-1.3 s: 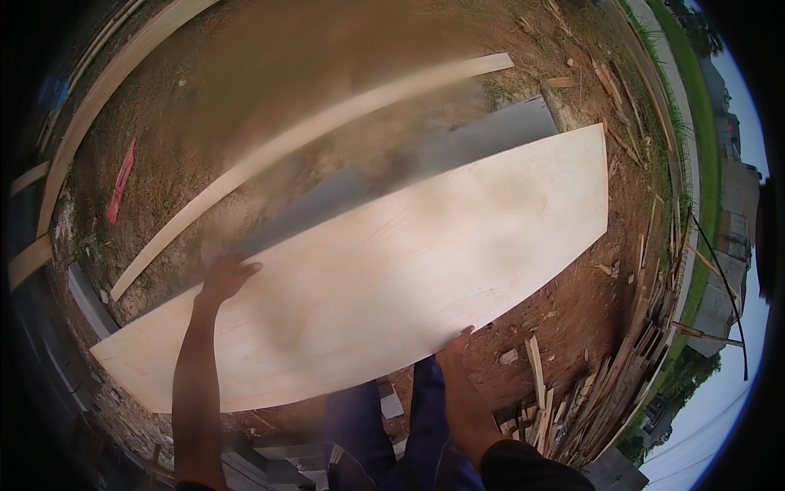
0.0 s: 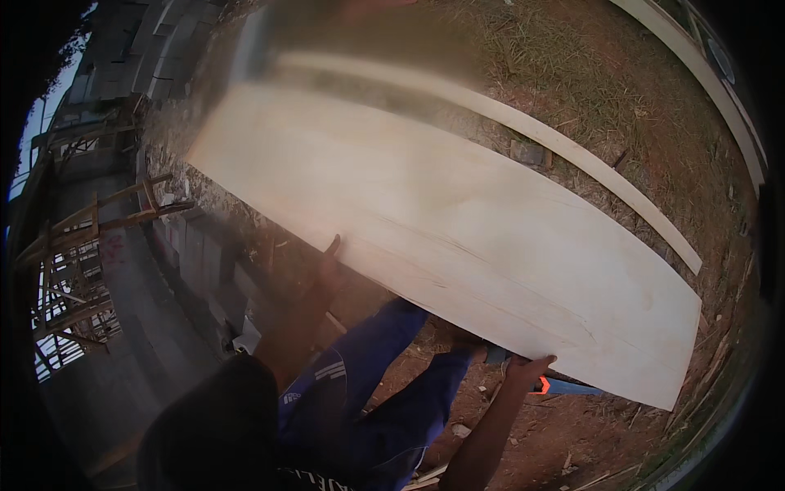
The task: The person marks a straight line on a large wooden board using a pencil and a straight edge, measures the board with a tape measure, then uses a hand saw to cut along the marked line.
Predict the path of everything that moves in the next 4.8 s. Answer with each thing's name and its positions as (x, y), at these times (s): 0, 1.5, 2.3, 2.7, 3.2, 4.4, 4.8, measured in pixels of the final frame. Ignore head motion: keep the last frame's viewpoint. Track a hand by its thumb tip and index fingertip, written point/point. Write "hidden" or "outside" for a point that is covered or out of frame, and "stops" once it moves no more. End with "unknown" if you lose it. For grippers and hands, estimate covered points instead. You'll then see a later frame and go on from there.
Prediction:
large pale plywood board: (442, 221) (453, 225) (551, 258) (551, 258) (551, 258) (551, 258) (483, 219)
left hand: (342, 241)/(349, 242) (341, 215)/(342, 212) (399, 317)/(393, 315) (363, 352)/(356, 344) (371, 385)/(361, 381) (416, 282)/(404, 283) (413, 261)/(421, 263)
right hand: (558, 357)/(550, 340) (558, 343)/(551, 336) (450, 402)/(448, 401) (439, 420)/(432, 419) (453, 435)/(442, 435) (503, 388)/(498, 389) (471, 412)/(469, 411)

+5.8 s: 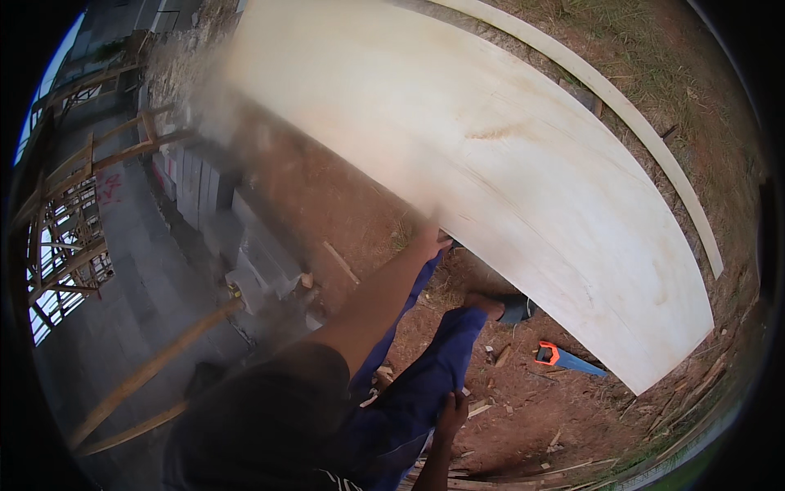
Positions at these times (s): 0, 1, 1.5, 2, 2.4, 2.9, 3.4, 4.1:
large pale plywood board: (497, 160) (645, 294) stops
long narrow plywood strip: (595, 81) (595, 81) (595, 81) (595, 81) (595, 81) (595, 81) (706, 224) (690, 205)
left hand: (433, 209)/(439, 217) (434, 374)/(410, 353) (579, 470)/(572, 472) (699, 379)/(699, 374) (672, 367)/(674, 365) (660, 373)/(661, 372) (708, 267)/(709, 263) (687, 213)/(689, 206)
right hand: (451, 395)/(455, 391) (439, 436)/(426, 436) (415, 475)/(405, 470) (536, 374)/(530, 369) (537, 338)/(521, 345) (523, 345)/(517, 341) (535, 362)/(532, 361) (548, 369)/(545, 369)

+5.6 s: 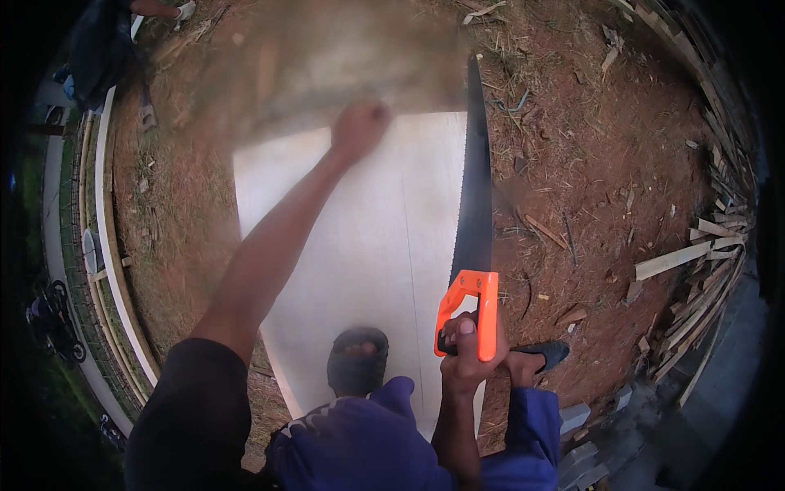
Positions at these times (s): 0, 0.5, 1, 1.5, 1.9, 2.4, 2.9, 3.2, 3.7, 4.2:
hand saw with orange handle: (473, 227) (413, 234) (409, 244) (417, 241) (417, 219) (412, 189) (407, 137) (416, 216) (417, 225) (412, 221)
left hand: (388, 113)/(382, 115) (388, 118)/(383, 116) (386, 119)/(384, 114) (381, 119)/(380, 112) (385, 122)/(383, 116) (386, 121)/(384, 115) (388, 114)/(379, 119) (383, 113)/(371, 127) stops
right hand: (465, 326)/(472, 296) (405, 297)/(427, 262) (403, 303)/(423, 267) (407, 302)/(426, 268) (414, 293)/(430, 253) (409, 262)/(422, 220) (409, 200)/(417, 164) (416, 285)/(428, 246) (421, 313)/(435, 270) (416, 300)/(432, 258)

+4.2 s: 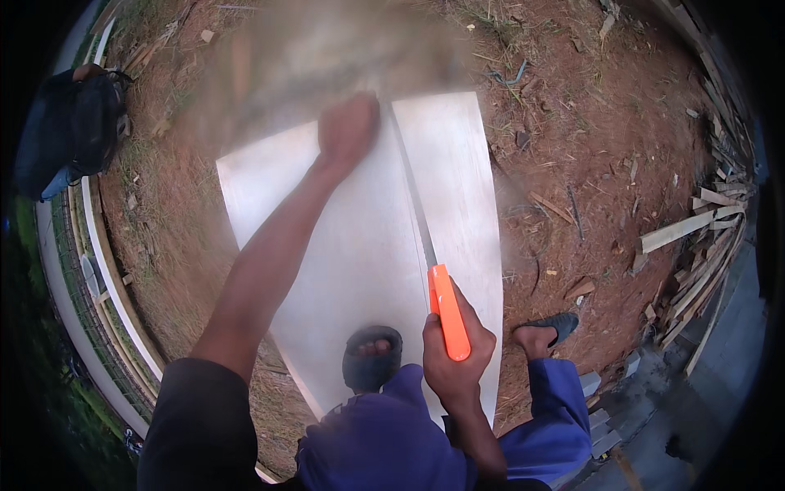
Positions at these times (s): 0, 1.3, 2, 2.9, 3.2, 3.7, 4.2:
hand saw with orange handle: (426, 236) (445, 277) (421, 204) (429, 220) (420, 171) (428, 228) (446, 273)
right hand: (431, 305)/(445, 260) (452, 354)/(466, 311) (428, 277)/(435, 237) (436, 300)/(448, 255) (432, 244)/(439, 202) (438, 304)/(447, 261) (457, 361)/(466, 317)

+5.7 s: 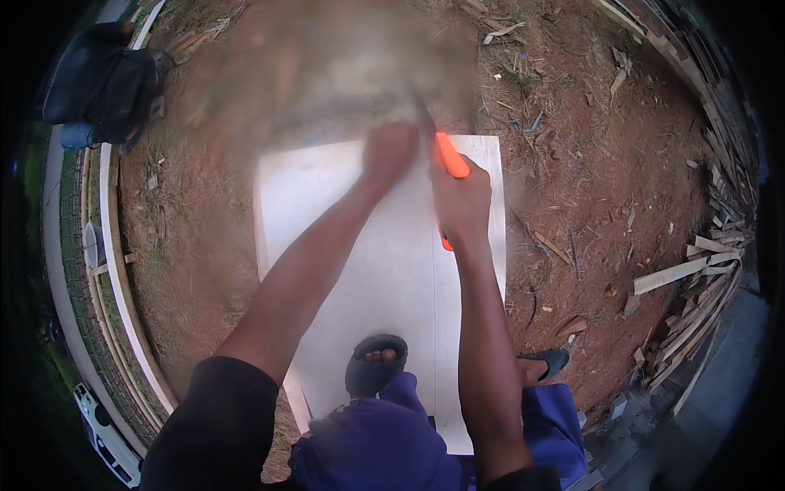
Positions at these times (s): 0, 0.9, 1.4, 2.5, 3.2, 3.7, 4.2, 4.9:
hand saw with orange handle: (432, 129) (428, 139) (445, 203) (454, 288) (438, 179) (453, 268) (458, 298) (439, 207)
left hand: (413, 133)/(404, 139) (401, 172)/(400, 145) stops
right hand: (433, 176)/(435, 182) (431, 202)/(436, 171) (453, 274)/(457, 241) (464, 381)/(471, 341) (444, 249)/(448, 227) (451, 325)/(462, 287) (456, 371)/(471, 328) (435, 275)/(447, 240)

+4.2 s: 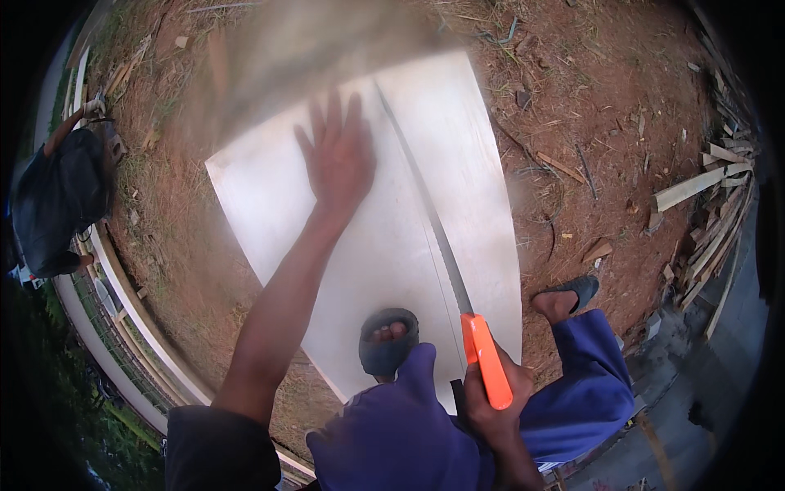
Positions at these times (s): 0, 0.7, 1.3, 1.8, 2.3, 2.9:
hand saw with orange handle: (454, 270) (406, 165) (398, 130) (429, 196) (442, 263) (442, 244)
right hand: (465, 356)/(475, 306) (419, 249)/(427, 201) (419, 212)/(422, 177) (443, 284)/(448, 238) (462, 350)/(466, 302) (465, 333)/(469, 284)

